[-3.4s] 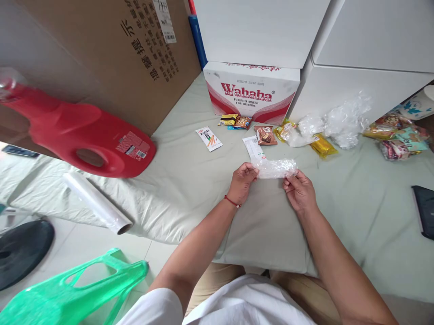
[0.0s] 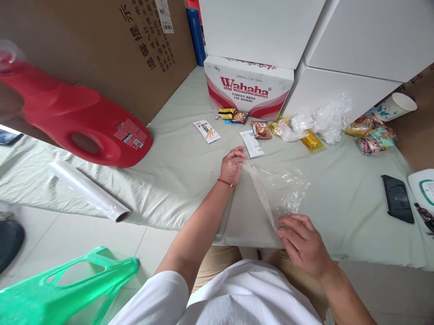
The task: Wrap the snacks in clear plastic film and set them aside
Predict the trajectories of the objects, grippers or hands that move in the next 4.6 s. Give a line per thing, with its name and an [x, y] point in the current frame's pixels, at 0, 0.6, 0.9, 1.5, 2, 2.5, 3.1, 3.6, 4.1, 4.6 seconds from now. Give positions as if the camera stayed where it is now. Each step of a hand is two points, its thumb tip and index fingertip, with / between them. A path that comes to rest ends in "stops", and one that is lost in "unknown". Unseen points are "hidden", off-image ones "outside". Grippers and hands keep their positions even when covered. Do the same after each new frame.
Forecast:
clear plastic film sheet: [277, 191] [269, 194] [278, 195] [266, 192] [259, 193] stops
white snack packet: [252, 144] [252, 144] [252, 144] [252, 144] [252, 144] [252, 144] [245, 137] [264, 142] [254, 176] [262, 168]
left hand: [244, 159]/[242, 158] [209, 164]/[212, 159] [249, 183]/[251, 178] [248, 171]/[248, 163] [249, 168]/[250, 158] [248, 168]/[251, 158] [246, 168]/[250, 159] [245, 166]/[250, 159] [240, 168]/[249, 159] [239, 169]/[250, 159]
right hand: [286, 232]/[278, 232] [269, 231]/[261, 230] [252, 236]/[246, 231] [283, 175]/[285, 164] [268, 181]/[261, 176] [278, 131]/[278, 129] [246, 146]/[253, 138] [272, 141]/[269, 141] [262, 187]/[257, 176] [274, 168]/[269, 169]

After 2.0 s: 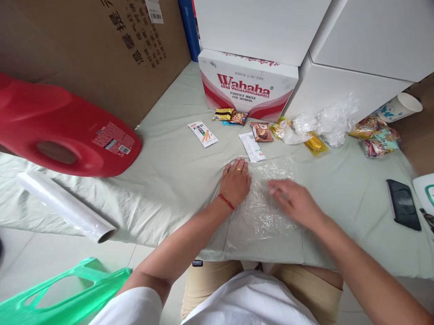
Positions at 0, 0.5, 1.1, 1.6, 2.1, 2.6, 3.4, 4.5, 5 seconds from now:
white snack packet: [252, 147] [252, 147] [246, 142] [270, 150] [258, 189] [269, 184] [242, 185] stops
brown snack packet: [262, 132] [262, 132] [262, 132] [262, 132] [262, 132] [262, 132] [265, 133] [261, 189] [258, 181]
left hand: [250, 176]/[251, 164] [249, 175]/[252, 164] [247, 175]/[250, 165] [246, 173]/[251, 165] [240, 175]/[250, 165] stops
right hand: [272, 192]/[264, 185] [280, 134]/[280, 132] [246, 151]/[253, 141] [276, 147]/[272, 146] [264, 197]/[258, 184] [278, 177]/[272, 177] [267, 146]/[267, 140] [264, 199]/[255, 181] [258, 192]/[252, 175]

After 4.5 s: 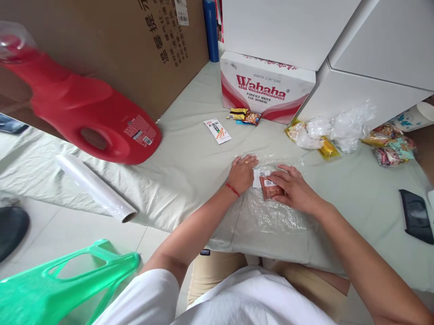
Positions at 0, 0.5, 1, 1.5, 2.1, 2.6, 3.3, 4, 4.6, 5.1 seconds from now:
clear plastic film sheet: [277, 208] [277, 208] [277, 208] [277, 208] [277, 208] [272, 198] [278, 199] [277, 203] [270, 203] [272, 203]
white snack packet: [266, 179] [266, 179] [259, 185] [258, 184] [257, 179] [273, 179] [283, 185] [266, 178] [274, 179] [268, 180]
brown snack packet: [271, 187] [268, 179] [271, 185] [268, 184] [268, 180] [269, 181] [271, 183] [265, 186] stops
left hand: [250, 169]/[260, 163] [249, 170]/[260, 162] [250, 171]/[260, 161] [249, 170]/[260, 161] [249, 168]/[258, 160] [249, 165]/[258, 158] [267, 183]/[268, 184] [250, 173]/[251, 145] [228, 195]/[231, 202] [259, 245]/[273, 232]
right hand: [274, 196]/[266, 179] [268, 189]/[262, 173] [274, 194]/[265, 178] [274, 193]/[264, 176] [265, 190]/[262, 172] [273, 164]/[271, 152] [274, 172]/[267, 172] [270, 192]/[258, 183] [269, 201]/[257, 189] [272, 197]/[256, 189]

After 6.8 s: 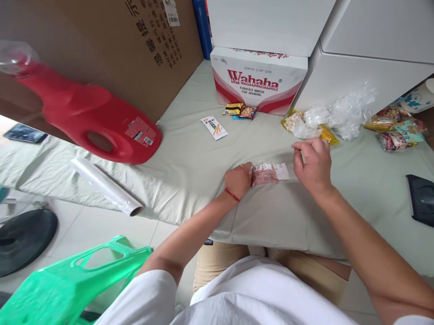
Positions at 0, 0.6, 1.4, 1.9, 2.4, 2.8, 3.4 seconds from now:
clear plastic film sheet: [273, 172] [263, 174] [279, 174] [280, 177] [273, 175] [282, 179] [288, 184]
white snack packet: [277, 170] hidden hidden [286, 174] [274, 174] [283, 180] [293, 184]
brown snack packet: [264, 175] [258, 174] [269, 175] [274, 180] [275, 181] [277, 183] [279, 186]
left hand: [250, 170]/[251, 174] [241, 166]/[235, 162] [261, 170]/[263, 174] [263, 177]/[253, 173] [268, 180]/[265, 177] [277, 193]/[282, 191] [264, 185]/[262, 185]
right hand: [295, 154]/[287, 149] [264, 175]/[256, 170] [269, 179]/[259, 176] [295, 170]/[296, 170] [274, 183]/[271, 187] [285, 184]/[278, 183] [288, 189]/[285, 182]

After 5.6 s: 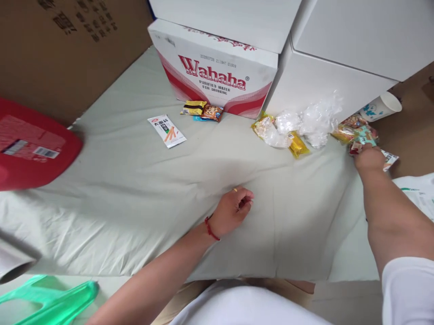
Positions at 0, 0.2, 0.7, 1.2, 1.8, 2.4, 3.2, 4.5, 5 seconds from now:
clear plastic film sheet: [388, 160] [384, 158] [376, 154] [374, 159] stops
clear plastic film sheet: [275, 136] [275, 136] [275, 136] [275, 136] [243, 161] [246, 184] [254, 179] [266, 190] [271, 204]
white snack packet: [390, 160] [388, 158] [383, 154] [384, 160] stops
left hand: [249, 203]/[252, 202] [250, 202]/[252, 202] [250, 203]/[253, 202] [233, 206]/[221, 205] [237, 181]/[237, 181] [234, 179]/[236, 190] [222, 171]/[220, 186] [216, 163]/[223, 172] [227, 175]/[226, 183]
right hand: [355, 157]/[356, 151] [362, 159]/[365, 152] [360, 168]/[370, 163] unknown

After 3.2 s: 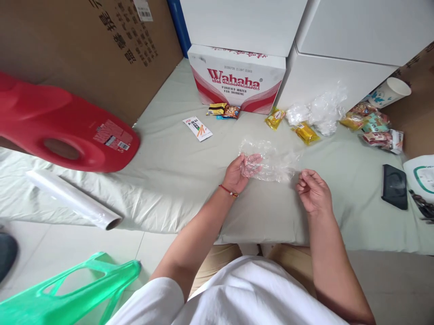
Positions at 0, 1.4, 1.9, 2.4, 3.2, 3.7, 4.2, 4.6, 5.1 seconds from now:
clear plastic film sheet: [270, 163] [281, 173] [287, 184] [281, 184] [286, 200] [275, 198] [264, 185] [268, 182] [270, 187]
left hand: [246, 152]/[244, 164] [241, 146]/[245, 155] [249, 156]/[248, 163] [264, 169]/[262, 177] [274, 184]/[258, 195] [242, 170]/[236, 179] [237, 178]/[231, 181] [229, 183]/[231, 178] [238, 177]/[241, 179]
right hand: [301, 172]/[303, 174] [324, 190]/[324, 188] [333, 225]/[323, 227] [298, 202]/[301, 178] [282, 216]/[269, 217] [301, 216]/[288, 220] [284, 196]/[271, 193] [254, 210]/[243, 209] [262, 218]/[248, 213]

